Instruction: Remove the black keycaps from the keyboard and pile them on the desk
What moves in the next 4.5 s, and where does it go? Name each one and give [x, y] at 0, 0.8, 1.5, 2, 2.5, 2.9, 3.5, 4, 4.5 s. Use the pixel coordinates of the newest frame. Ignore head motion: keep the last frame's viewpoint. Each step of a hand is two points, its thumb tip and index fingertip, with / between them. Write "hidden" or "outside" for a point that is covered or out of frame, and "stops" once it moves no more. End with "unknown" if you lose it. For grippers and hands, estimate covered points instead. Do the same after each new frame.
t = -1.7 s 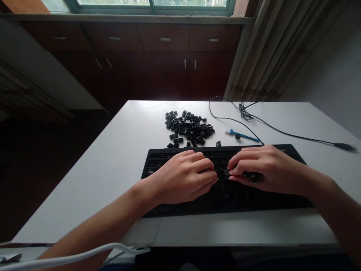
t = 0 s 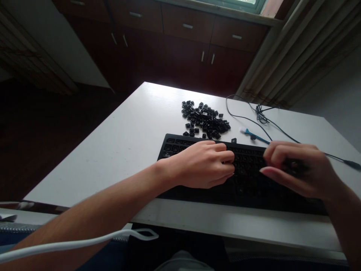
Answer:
handful of black keycaps: [294, 166] [272, 168] [259, 169] [249, 138] [210, 110] [212, 110] [254, 153] [253, 160] [252, 160]
left hand: [232, 174]/[227, 173] [224, 149]/[218, 151] [220, 150]/[216, 151] [216, 144]/[214, 146] [181, 111]/[182, 112] [187, 115]/[188, 115] [223, 147]/[231, 138] [227, 152]/[233, 142] [226, 152]/[229, 142]
right hand: [265, 171]/[279, 175] [297, 135]/[319, 176] [239, 173]/[250, 173] [235, 137]/[234, 137] [202, 116]/[205, 114] [203, 113]/[204, 114] [232, 150]/[228, 141] [233, 155]/[233, 143] [234, 156]/[230, 141]

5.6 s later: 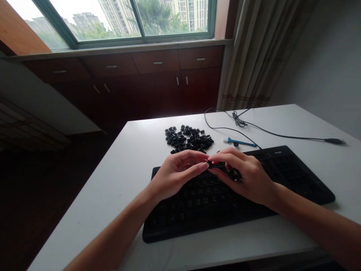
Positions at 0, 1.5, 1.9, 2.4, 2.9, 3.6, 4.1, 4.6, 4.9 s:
handful of black keycaps: [235, 175] [237, 176] [238, 175] [244, 174] [244, 180] [235, 201] [233, 219] stops
black keycap: [209, 163] [212, 166] [212, 164] [214, 162] [212, 169] [201, 201] [205, 214] stops
left hand: [207, 167]/[210, 158] [208, 170]/[212, 159] [206, 168]/[210, 160] [207, 172]/[211, 158] [208, 178]/[209, 166] [196, 213]/[201, 196] [201, 230]/[205, 210] stops
right hand: [217, 173]/[210, 161] [217, 174]/[211, 162] [217, 172]/[212, 160] [220, 172]/[213, 159] [221, 177]/[208, 163] [213, 206]/[215, 199] [212, 216]/[216, 212] [212, 218]/[213, 210] [212, 218]/[212, 209]

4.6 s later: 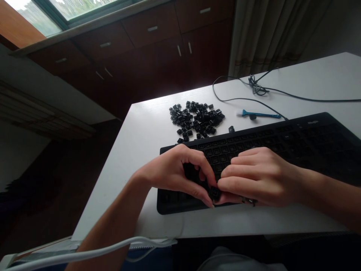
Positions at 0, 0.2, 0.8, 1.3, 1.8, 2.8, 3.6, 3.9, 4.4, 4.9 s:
handful of black keycaps: [249, 201] [248, 201] [245, 192] [229, 232] hidden hidden hidden hidden hidden hidden
black keycap: [215, 193] [214, 194] [203, 194] [187, 217] [193, 228] [194, 230] [194, 229] [194, 229] [194, 228] [197, 231]
left hand: [210, 208]/[214, 190] [209, 207]/[213, 188] [193, 202]/[192, 188] [189, 222]/[182, 214] [197, 238]/[189, 223] [202, 240]/[190, 225] [201, 240]/[190, 225] [201, 240]/[190, 225] [197, 238]/[191, 223] [200, 239]/[196, 222]
right hand: [224, 197]/[224, 189] [224, 198]/[224, 188] [222, 193]/[219, 181] [211, 215]/[199, 207] [209, 230]/[201, 218] [209, 229]/[206, 219] [210, 228]/[205, 218] [209, 230]/[204, 217] [211, 227]/[201, 218] [211, 231]/[204, 224]

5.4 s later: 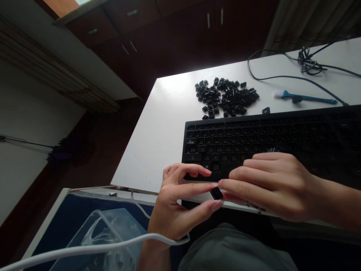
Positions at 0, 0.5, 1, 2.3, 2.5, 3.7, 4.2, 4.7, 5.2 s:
handful of black keycaps: [255, 206] hidden hidden hidden [272, 207] [300, 109] outside outside outside
black keycap: [217, 193] [217, 201] [216, 201] [217, 193] [225, 187] [271, 106] outside outside outside
left hand: [218, 201]/[219, 187] [220, 211]/[219, 195] [220, 213]/[218, 194] [219, 200]/[218, 188] [222, 196]/[220, 180] [242, 123]/[278, 103] [249, 131]/[265, 125] [248, 133]/[259, 130] [250, 135]/[259, 132]
right hand: [232, 196]/[230, 188] [230, 200]/[231, 190] [232, 202]/[230, 190] [239, 205]/[222, 196] [240, 194]/[229, 183] [267, 115]/[267, 106] outside outside outside

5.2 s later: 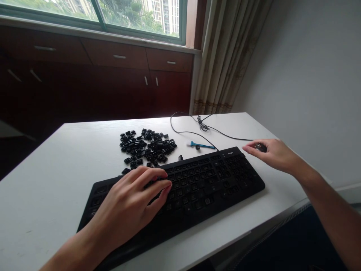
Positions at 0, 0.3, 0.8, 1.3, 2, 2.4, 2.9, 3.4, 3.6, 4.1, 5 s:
handful of black keycaps: [261, 148] [257, 153] [259, 150] [256, 150] hidden hidden [251, 139] [209, 145] [196, 150] [191, 157] [181, 146]
left hand: [165, 188]/[171, 185] [164, 189]/[170, 186] [165, 189]/[170, 186] [165, 189]/[171, 186] [165, 189]/[171, 185] [164, 189]/[170, 187] [159, 182]/[163, 179] [114, 161]/[119, 159] [117, 164]/[126, 167] [124, 168]/[132, 174] [130, 166]/[122, 166]
right hand: [245, 149]/[246, 151] [243, 157]/[240, 154] [246, 158]/[241, 155] [244, 159]/[241, 156] [260, 121]/[274, 141] [254, 126]/[267, 145] [234, 139]/[247, 150] [195, 149]/[204, 152] [183, 156]/[187, 155] [179, 161]/[184, 162] [170, 155]/[177, 151]

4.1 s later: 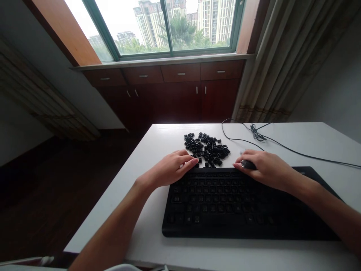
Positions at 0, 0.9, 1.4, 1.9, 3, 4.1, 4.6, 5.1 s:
handful of black keycaps: [248, 165] [237, 151] [225, 157] [226, 157] [229, 169] [230, 176] [226, 184] [225, 187]
black keycap: hidden [190, 155] [190, 158] [186, 157] [203, 157] [209, 162] [172, 160] [171, 166]
left hand: [196, 161]/[196, 167] [196, 160]/[188, 158] [193, 163]/[190, 158] [190, 161]/[190, 156] [200, 153]/[206, 152] [206, 158]/[207, 153] [176, 157]/[177, 158] [175, 155]/[173, 160]
right hand: [236, 166]/[238, 167] [227, 158]/[231, 155] [219, 164]/[219, 160] [220, 163]/[219, 160] [216, 167]/[210, 152] [218, 173]/[211, 166] [219, 183]/[205, 175] [218, 187]/[206, 181]

